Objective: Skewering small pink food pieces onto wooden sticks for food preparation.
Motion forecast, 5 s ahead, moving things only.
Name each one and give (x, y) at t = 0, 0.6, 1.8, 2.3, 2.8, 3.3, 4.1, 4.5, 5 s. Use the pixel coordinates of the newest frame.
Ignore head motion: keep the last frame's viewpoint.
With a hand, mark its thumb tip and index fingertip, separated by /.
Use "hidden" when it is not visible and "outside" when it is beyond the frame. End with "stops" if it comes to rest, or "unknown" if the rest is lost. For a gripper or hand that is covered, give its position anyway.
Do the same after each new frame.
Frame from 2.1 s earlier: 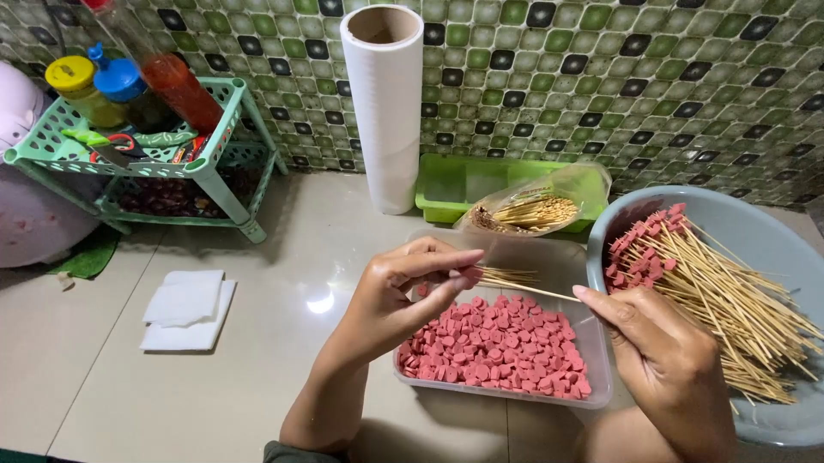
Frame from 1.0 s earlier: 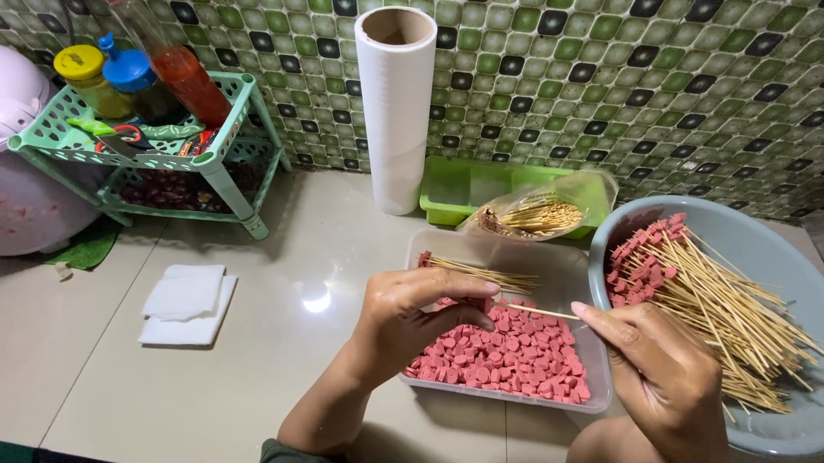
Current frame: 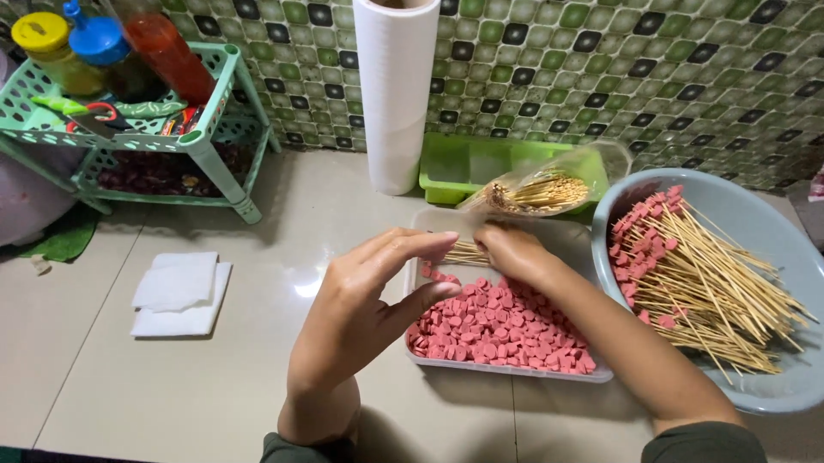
wooden skewer: hidden hidden (657, 307) (579, 297) (598, 282) (597, 282) (601, 290) (563, 289) (556, 277)
left hand: (458, 289)/(454, 239) (452, 284)/(448, 234) (502, 302)/(511, 270) (519, 301)/(512, 301) (476, 295)/(482, 305) (496, 350)/(500, 352) (492, 335)/(505, 333) (514, 275)/(524, 250) (511, 274)/(512, 244)
right hand: (484, 246)/(485, 258) (508, 241)/(489, 242) (823, 335)/(796, 328) (595, 316)/(596, 280) (659, 317)/(628, 284) (658, 315)/(626, 282) (651, 320)/(632, 288) (624, 315)/(599, 278) (608, 304)/(589, 270)

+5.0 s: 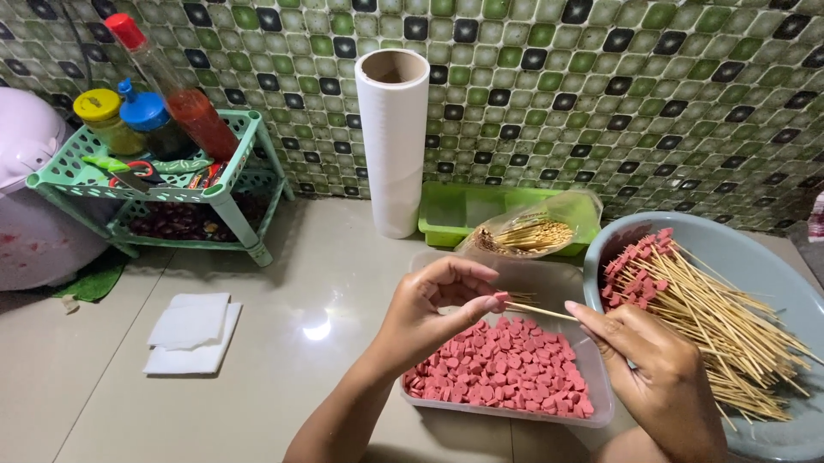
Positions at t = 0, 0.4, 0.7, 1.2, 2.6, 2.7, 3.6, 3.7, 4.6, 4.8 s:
wooden skewer: (543, 311) (542, 315) (540, 319) (502, 308) hidden hidden hidden hidden hidden hidden
wooden skewer: hidden hidden hidden hidden hidden hidden (611, 301) (608, 307) (546, 316) (536, 309)
left hand: (495, 306)/(496, 280) (504, 324)/(499, 279) (504, 327)/(511, 302) (451, 306)/(447, 264) (454, 373)/(464, 372) (451, 373)/(459, 377) (490, 340)/(499, 314) (484, 303)/(489, 240) (501, 309)/(510, 295) (493, 304)/(503, 278)
right hand: (593, 338)/(571, 305) (592, 342)/(566, 307) (578, 344)/(557, 305) (535, 319)/(530, 311) (528, 232)/(498, 235) (518, 228)/(511, 222) (746, 329)/(736, 325) (752, 332)/(737, 326) (584, 342)/(569, 314) (596, 341)/(567, 308)

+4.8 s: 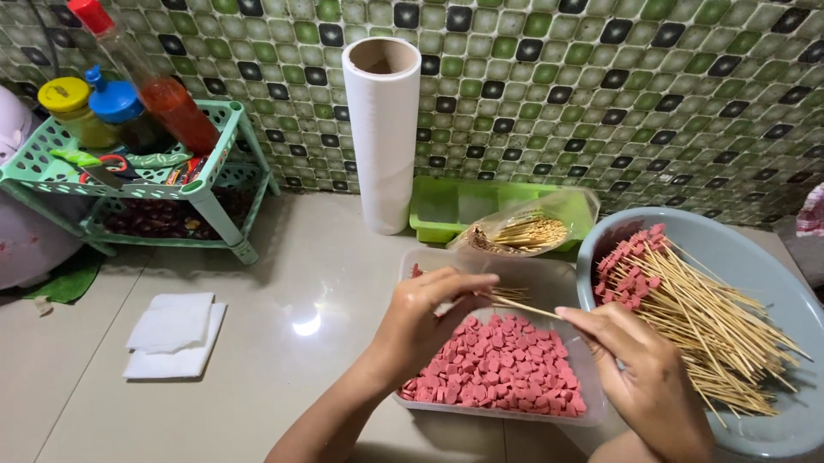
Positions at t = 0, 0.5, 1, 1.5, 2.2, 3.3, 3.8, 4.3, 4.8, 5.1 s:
wooden skewer: (528, 309) (529, 306) (532, 311) (535, 330) (525, 327) hidden hidden hidden hidden hidden
wooden skewer: hidden hidden hidden hidden hidden hidden hidden (613, 309) (556, 345) (541, 341)
small pink food piece: hidden (480, 286) (481, 290) (478, 316) (479, 318) hidden hidden hidden hidden hidden
left hand: (484, 305)/(495, 279) (474, 296)/(477, 268) (478, 307)/(481, 275) (481, 326)/(489, 302) (486, 333)/(490, 306) (430, 317)/(426, 268) (443, 327)/(447, 287) (456, 324)/(459, 266) (482, 345)/(475, 344) (479, 336)/(470, 337)
right hand: (589, 342)/(559, 309) (590, 339)/(562, 308) (595, 341)/(568, 312) (613, 358)/(575, 327) (583, 355)/(559, 324) (480, 282)/(470, 284) (495, 232)/(484, 226) (812, 366)/(758, 357) (611, 343)/(609, 311) (617, 369)/(588, 343)

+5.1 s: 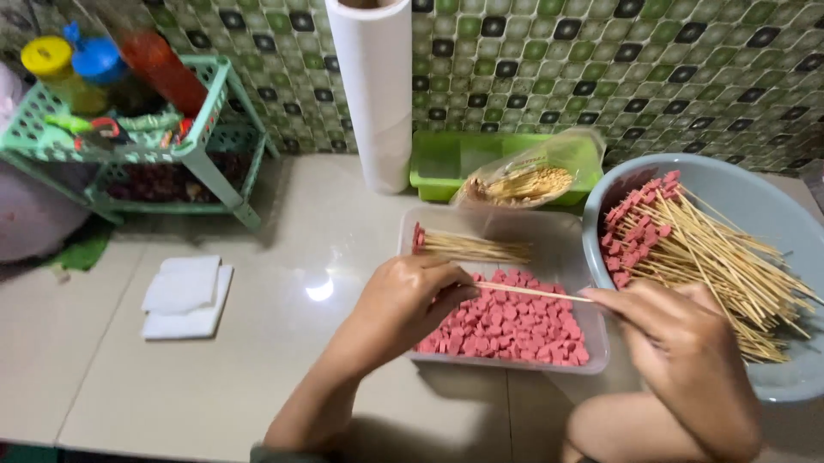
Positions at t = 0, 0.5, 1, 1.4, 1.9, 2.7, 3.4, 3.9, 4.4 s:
wooden skewer: (538, 293) (578, 274) (561, 273) (550, 277) (537, 273) (534, 280) (526, 252) (527, 254) (540, 265)
small pink food piece: hidden hidden hidden hidden hidden hidden (469, 235) (474, 234) (493, 256)
left hand: (474, 290)/(465, 292) (429, 316)/(436, 320) (427, 311)/(432, 312) (425, 310)/(434, 309) (427, 312)/(436, 309) (421, 316)/(440, 308) (463, 244)/(450, 211) (465, 247)/(451, 214) (467, 262)/(469, 231)
right hand: (617, 319)/(586, 293) (671, 303)/(636, 284) (638, 297)/(614, 279) (636, 298)/(601, 279) (620, 295)/(585, 274) (614, 298)/(585, 281) (616, 282)/(576, 254) (617, 283)/(575, 252) (634, 304)/(589, 264)

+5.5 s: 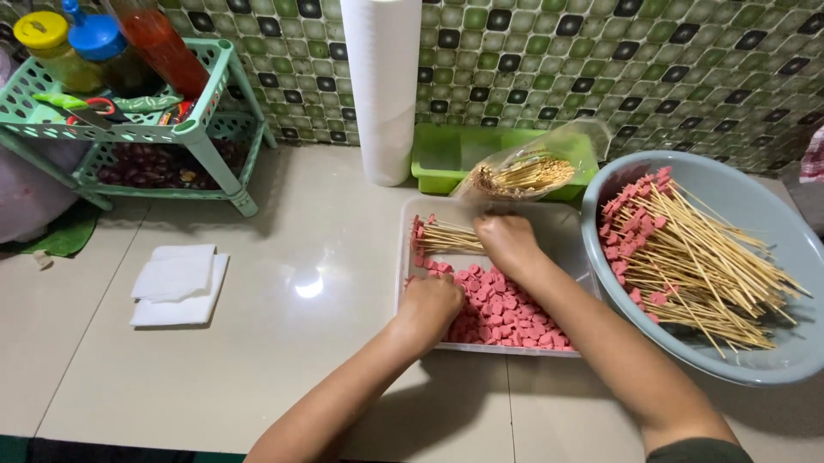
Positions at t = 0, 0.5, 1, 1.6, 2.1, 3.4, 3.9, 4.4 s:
wooden skewer: hidden hidden (550, 162) (623, 261) (615, 246) (541, 262) hidden hidden
left hand: (446, 297)/(452, 300) (447, 301)/(454, 305) (463, 314)/(465, 299) (458, 200)/(473, 224) (461, 205)/(482, 201) (458, 229)/(445, 196) (433, 297)/(438, 296) (430, 265)/(433, 268)
right hand: (482, 234)/(483, 240) (483, 178)/(488, 175) (610, 141)/(591, 149) (812, 280)/(747, 282) (794, 263)/(740, 265) (593, 251)/(584, 256) (513, 236)/(513, 242) (507, 252)/(507, 249)

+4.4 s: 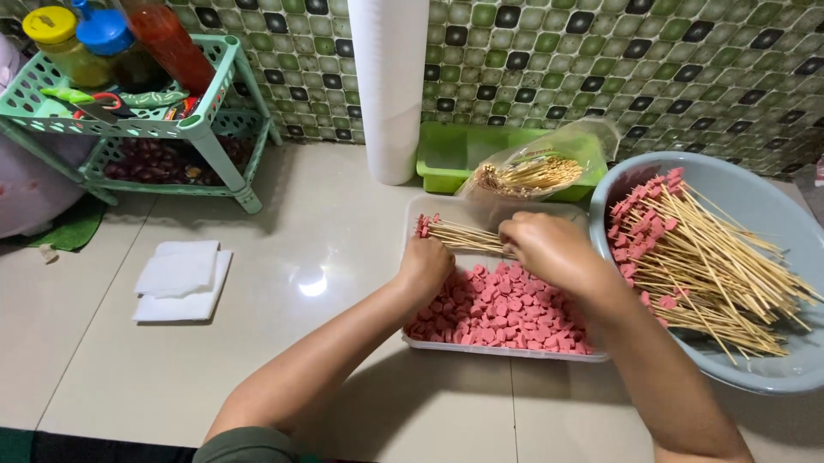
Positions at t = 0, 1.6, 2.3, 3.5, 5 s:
wooden skewer: hidden (672, 258) (527, 248) (546, 248) hidden
small pink food piece: hidden hidden (508, 230) (534, 254) hidden
left hand: (435, 263)/(437, 266) (440, 253)/(453, 246) (502, 234)/(504, 202) (525, 266)/(541, 241) (452, 306)/(459, 295)
right hand: (513, 250)/(513, 248) outside/(788, 312) (543, 265)/(539, 252) (545, 267)/(542, 258) (496, 217)/(495, 217)

